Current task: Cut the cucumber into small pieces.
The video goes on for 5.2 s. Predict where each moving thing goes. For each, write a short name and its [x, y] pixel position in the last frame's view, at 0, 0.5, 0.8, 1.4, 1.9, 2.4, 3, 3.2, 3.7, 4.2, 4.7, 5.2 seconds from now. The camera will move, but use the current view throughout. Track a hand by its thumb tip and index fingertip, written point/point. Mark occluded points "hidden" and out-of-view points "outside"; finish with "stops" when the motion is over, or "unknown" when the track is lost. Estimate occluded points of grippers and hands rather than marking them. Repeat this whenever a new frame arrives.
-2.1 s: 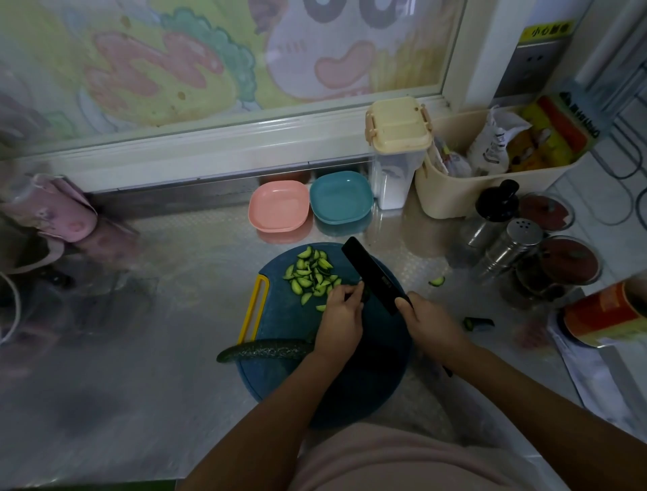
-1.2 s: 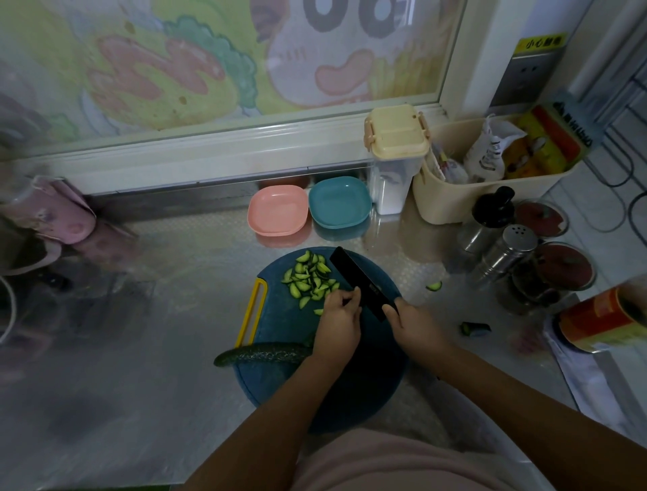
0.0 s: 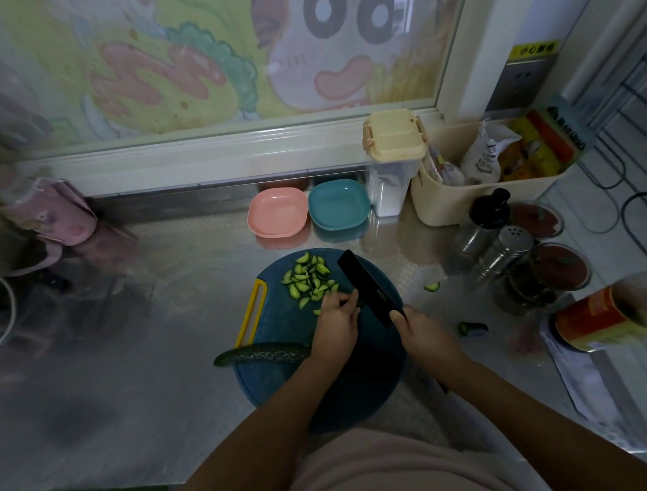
black kitchen knife: [378, 300] [373, 300] [378, 299] [377, 301] [373, 301] [370, 303] [381, 306] [377, 307] [375, 309] [375, 308] [375, 309] [368, 308]
right hand: [392, 308]/[396, 322] [384, 311]/[392, 328] [390, 310]/[395, 329] [391, 309]/[396, 329] [385, 308]/[392, 326] [381, 314]/[390, 323] [393, 316]/[398, 331] [391, 317]/[397, 334] [389, 318]/[395, 329] [387, 319]/[394, 331] [388, 323]/[394, 340] [380, 319]/[387, 334]

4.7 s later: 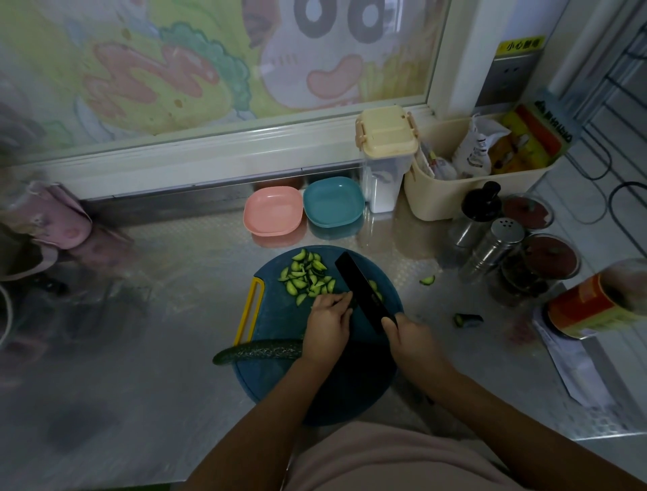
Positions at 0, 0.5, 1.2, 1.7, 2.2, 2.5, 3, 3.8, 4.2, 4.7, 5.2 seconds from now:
black kitchen knife: [371, 303] [364, 302] [362, 298] [367, 297] [371, 297] [370, 298] [367, 294] [397, 275] [401, 273] [389, 285] [353, 293]
bunch of cucumber slices: [376, 290] [376, 290] [376, 290] [376, 290] [376, 290] [376, 290] [376, 290] [371, 295] [356, 280] [337, 284] [324, 283]
left hand: [346, 314]/[348, 295] [346, 316]/[348, 298] [344, 318]/[351, 296] [346, 314]/[349, 294] [342, 313]/[350, 291] [342, 312]/[348, 291] [340, 313]/[348, 291] [377, 313]/[363, 282] [357, 284]/[359, 279] [356, 309]/[345, 294] [338, 331]/[335, 308]
right hand: [384, 316]/[391, 333] [377, 313]/[383, 327] [373, 307]/[382, 313] [379, 304]/[385, 316] [381, 307]/[388, 324] [380, 309]/[387, 325] [377, 301]/[383, 314] [405, 282]/[409, 303] [412, 280]/[413, 301] [396, 292]/[401, 309] [357, 304]/[365, 318]

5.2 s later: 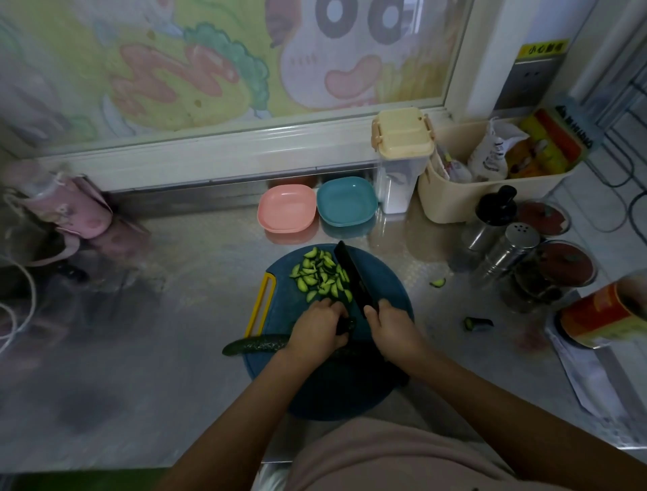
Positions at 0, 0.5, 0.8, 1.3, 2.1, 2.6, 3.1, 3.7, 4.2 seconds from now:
black kitchen knife: [363, 293] [385, 285] [385, 284] [398, 278] [404, 291] [402, 292] [395, 291] stops
short dark green cucumber section: [345, 324] [381, 312] [377, 312] [377, 312] [382, 296] [380, 294] stops
left hand: [347, 329]/[345, 307] [385, 315]/[379, 298] [370, 277]/[366, 265] [369, 290]/[362, 280] [381, 303]/[380, 281] [376, 309]/[378, 287] [375, 306]/[376, 287] stops
right hand: [366, 303]/[374, 318] [394, 298]/[401, 309] [393, 297]/[402, 312] [405, 287]/[410, 303] [412, 301]/[417, 314] [411, 302]/[416, 317] [402, 304]/[408, 319] stops

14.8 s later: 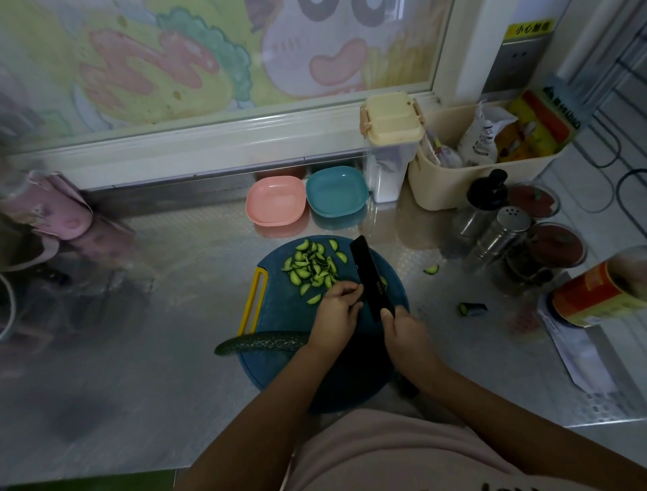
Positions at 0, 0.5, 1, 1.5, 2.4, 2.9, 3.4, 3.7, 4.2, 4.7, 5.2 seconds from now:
right hand: [384, 308]/[387, 323] [382, 305]/[385, 320] [386, 306]/[389, 325] [382, 307]/[387, 323] [387, 309]/[391, 319] [385, 304]/[388, 316] [376, 302]/[381, 310] [380, 305]/[385, 314] stops

